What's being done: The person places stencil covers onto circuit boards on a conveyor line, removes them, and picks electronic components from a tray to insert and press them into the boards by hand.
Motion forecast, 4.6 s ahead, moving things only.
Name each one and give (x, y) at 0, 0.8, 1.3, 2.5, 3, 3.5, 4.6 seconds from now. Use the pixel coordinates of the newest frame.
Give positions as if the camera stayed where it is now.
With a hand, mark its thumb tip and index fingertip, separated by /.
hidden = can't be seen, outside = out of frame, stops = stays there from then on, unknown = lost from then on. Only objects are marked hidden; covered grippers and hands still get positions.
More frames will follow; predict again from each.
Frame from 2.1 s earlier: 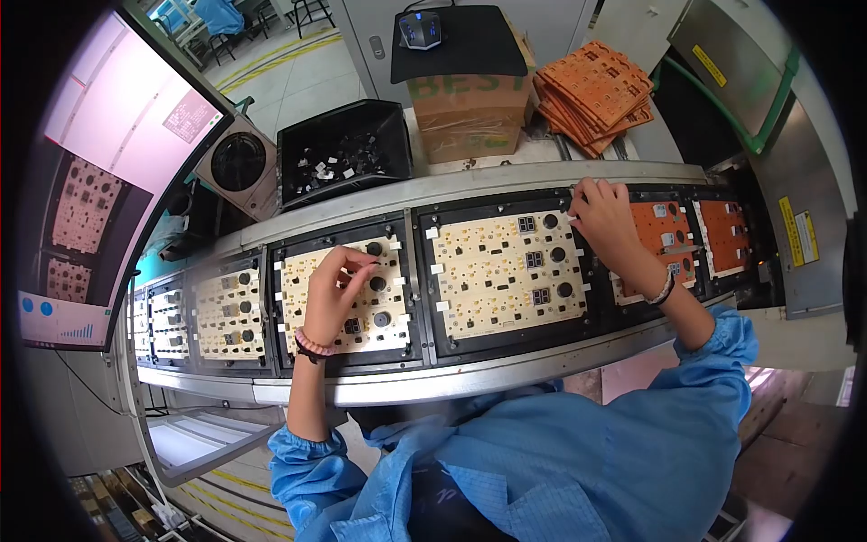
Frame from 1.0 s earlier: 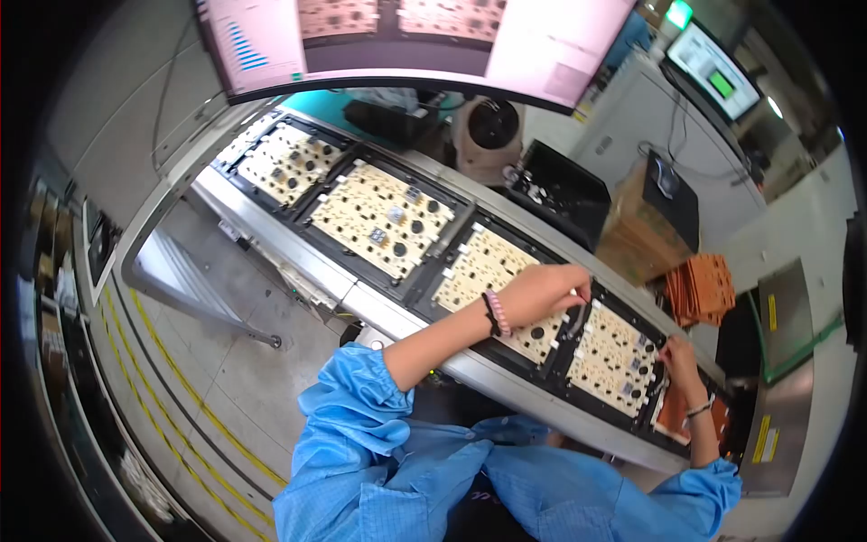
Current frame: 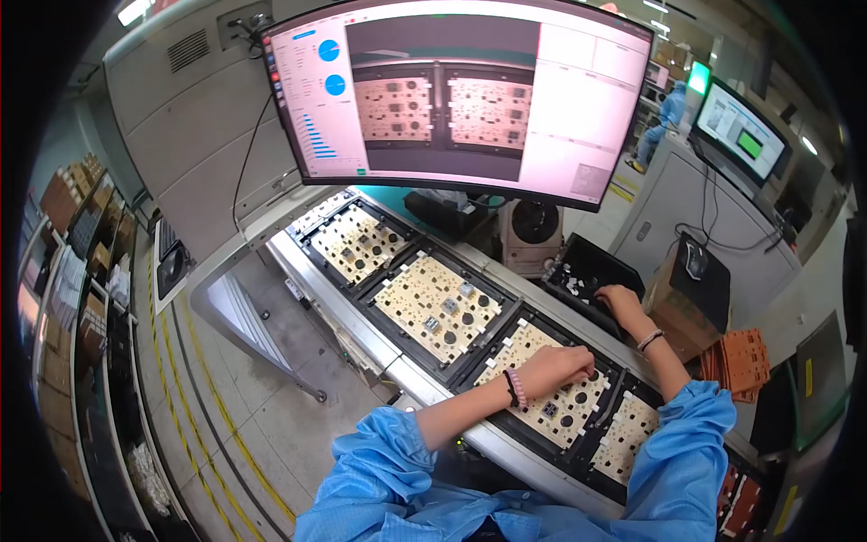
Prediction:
small black electronic component: hidden (610, 381) (677, 464) hidden hidden hidden hidden
left hand: (587, 377)/(586, 369) (605, 382)/(607, 376) (675, 462)/(678, 458) (621, 433)/(640, 393) (610, 456)/(628, 411) (593, 481)/(618, 435) (550, 469)/(572, 457)
right hand: (601, 299)/(600, 298) (653, 327)/(645, 324) (710, 472)/(706, 465) (660, 490)/(672, 470) (702, 475)/(704, 463) (698, 447)/(695, 437) (682, 444)/(691, 425)

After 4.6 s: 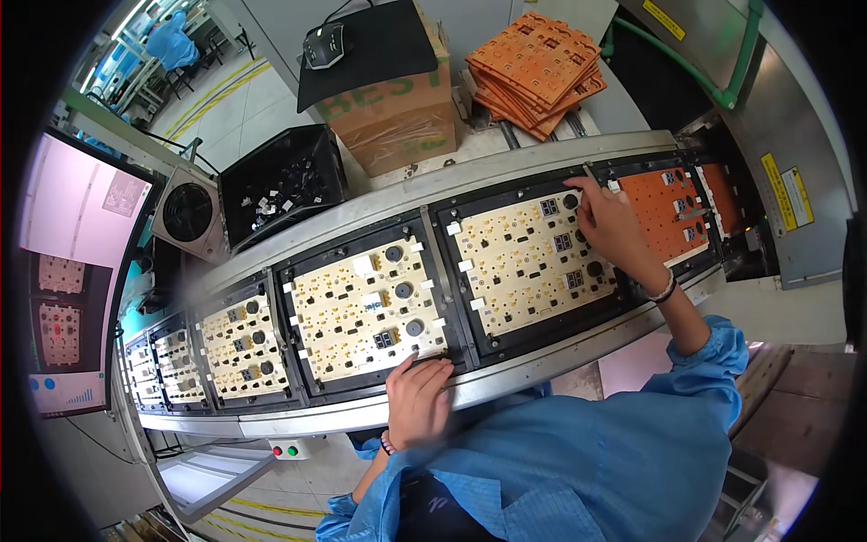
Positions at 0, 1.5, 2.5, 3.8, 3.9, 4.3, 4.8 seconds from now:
orange perforated stencil cover: (535, 58) (550, 253) (547, 259) (537, 266) (536, 266) (524, 280) (464, 307)
left hand: (444, 393)/(450, 366) (491, 320)/(503, 276) (509, 333)/(496, 227) (507, 339)/(504, 232) (508, 339)/(504, 232) (508, 343)/(505, 232) (483, 349)/(460, 251)
right hand: (583, 211)/(571, 183) (554, 192)/(552, 190) (586, 243)/(591, 195) (598, 237)/(595, 195) (598, 236)/(594, 196) (591, 161)/(598, 157) (511, 258)/(512, 254)

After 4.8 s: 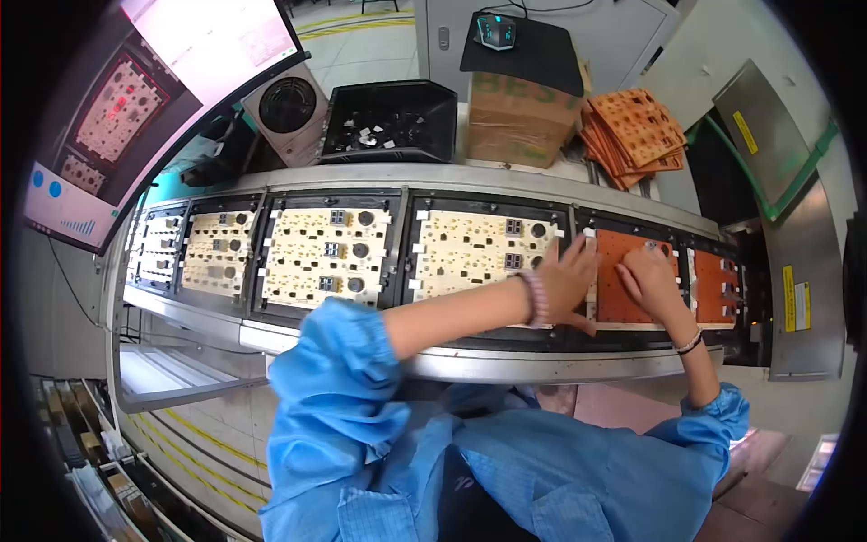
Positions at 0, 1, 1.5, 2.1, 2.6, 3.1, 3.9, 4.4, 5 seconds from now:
small black electronic component: hidden hidden hidden hidden hidden hidden (381, 122) (421, 130) (571, 305)
left hand: (584, 329)/(592, 249) (433, 303)/(421, 242) (426, 330)/(420, 277) (510, 332)/(514, 289) (506, 332)/(512, 285) (401, 319)/(407, 286) (369, 139)/(367, 137) (375, 114)/(379, 109) (543, 259)/(544, 254)
right hand: (623, 268)/(624, 266) (580, 289)/(564, 262) (576, 325)/(559, 300) (535, 273)/(518, 250) (531, 215)/(513, 215) (395, 138)/(391, 131) (396, 126)/(384, 123) (423, 122)/(402, 130) (581, 302)/(568, 300)

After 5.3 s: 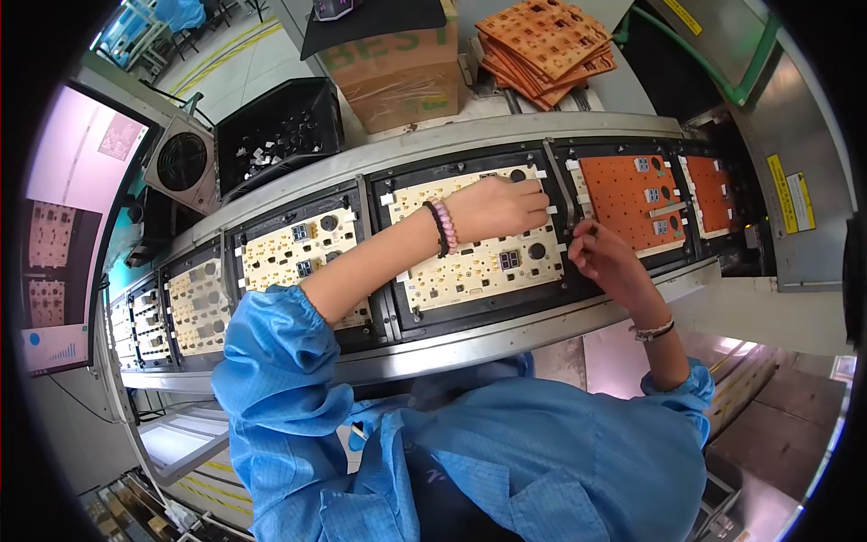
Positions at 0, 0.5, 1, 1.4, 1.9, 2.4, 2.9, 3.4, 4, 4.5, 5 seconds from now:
small black electronic component: (574, 233) (560, 232) (551, 238) hidden hidden hidden hidden hidden hidden hidden hidden
left hand: (522, 224)/(533, 219) (521, 224)/(532, 219) (544, 248)/(547, 227) (525, 200)/(536, 187) (527, 187)/(572, 182) (518, 187)/(567, 192) (517, 189)/(554, 174) (417, 349)/(434, 333) (416, 388)/(431, 381) (405, 390)/(421, 383) (399, 391)/(413, 385)
right hand: (589, 235)/(573, 232) (585, 231)/(563, 230) (560, 236)/(562, 225) (569, 225)/(566, 206) (595, 224)/(588, 212) (584, 236)/(579, 234) (564, 249)/(551, 227) (551, 270)/(543, 227) (550, 105)/(535, 85) (516, 179)/(520, 165) (525, 149)/(516, 137)

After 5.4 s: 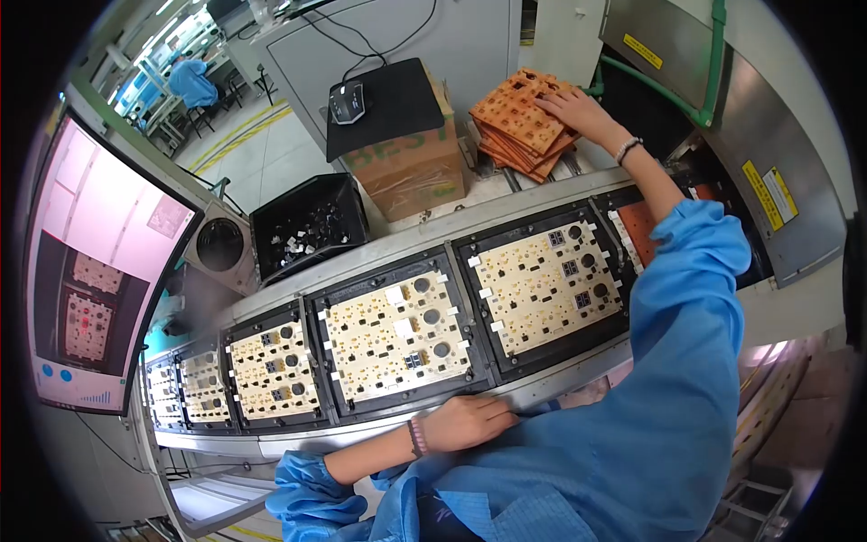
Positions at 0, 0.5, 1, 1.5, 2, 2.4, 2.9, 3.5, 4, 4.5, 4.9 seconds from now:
orange perforated stencil cover: (524, 108) (545, 128) (552, 278) (551, 279) (553, 280) (549, 284) (546, 284) (461, 322) stops
left hand: (501, 428)/(513, 419) (500, 426)/(510, 418) (537, 337)/(555, 302) (546, 350)/(565, 308) (550, 356)/(564, 307) (554, 352)/(562, 306) (558, 350)/(568, 306) (402, 354)/(391, 312) (350, 350)/(325, 311) (355, 384)/(330, 342) (362, 411)/(339, 371)
right hand: (566, 115)/(537, 97) (586, 120)/(579, 105) (551, 232)/(553, 230) (582, 253)/(568, 224) (589, 229)/(579, 212) (585, 178)/(590, 177) (591, 189)/(594, 186) (513, 279)/(494, 272) (477, 292)/(446, 277) (481, 329)/(459, 312) (486, 361)/(465, 341)

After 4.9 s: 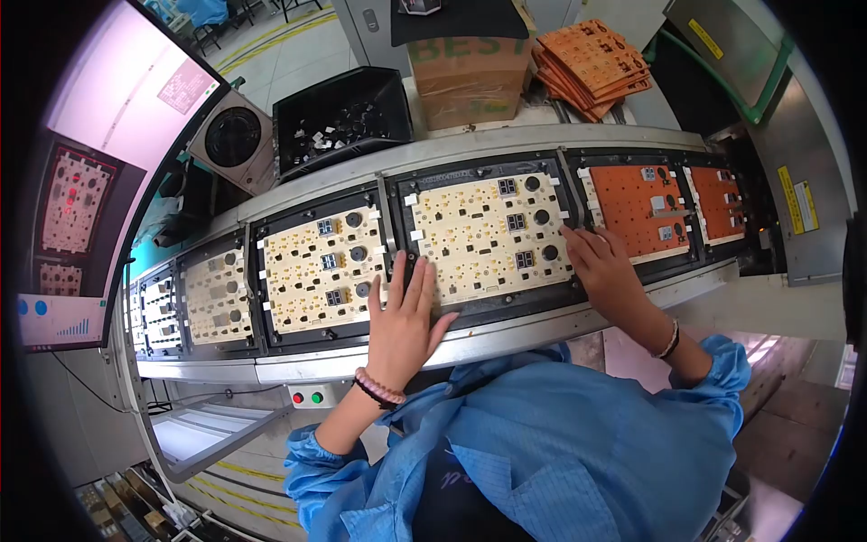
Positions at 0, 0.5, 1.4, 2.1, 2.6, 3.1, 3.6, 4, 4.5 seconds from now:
left hand: (449, 314)/(429, 265) (538, 305)/(527, 257) (410, 294)/(406, 267) (325, 157)/(328, 146) (337, 149)/(332, 139) (329, 141)/(325, 137) (375, 103)/(383, 95) (550, 231)/(554, 222) (538, 228)/(550, 225)
right hand: (587, 267)/(571, 245) (545, 228)/(516, 202) (363, 132)/(354, 126) (363, 106)/(358, 107) (497, 163)/(487, 168) (568, 262)/(554, 241) (564, 268)/(550, 239) (616, 253)/(602, 229) (624, 237)/(614, 225)

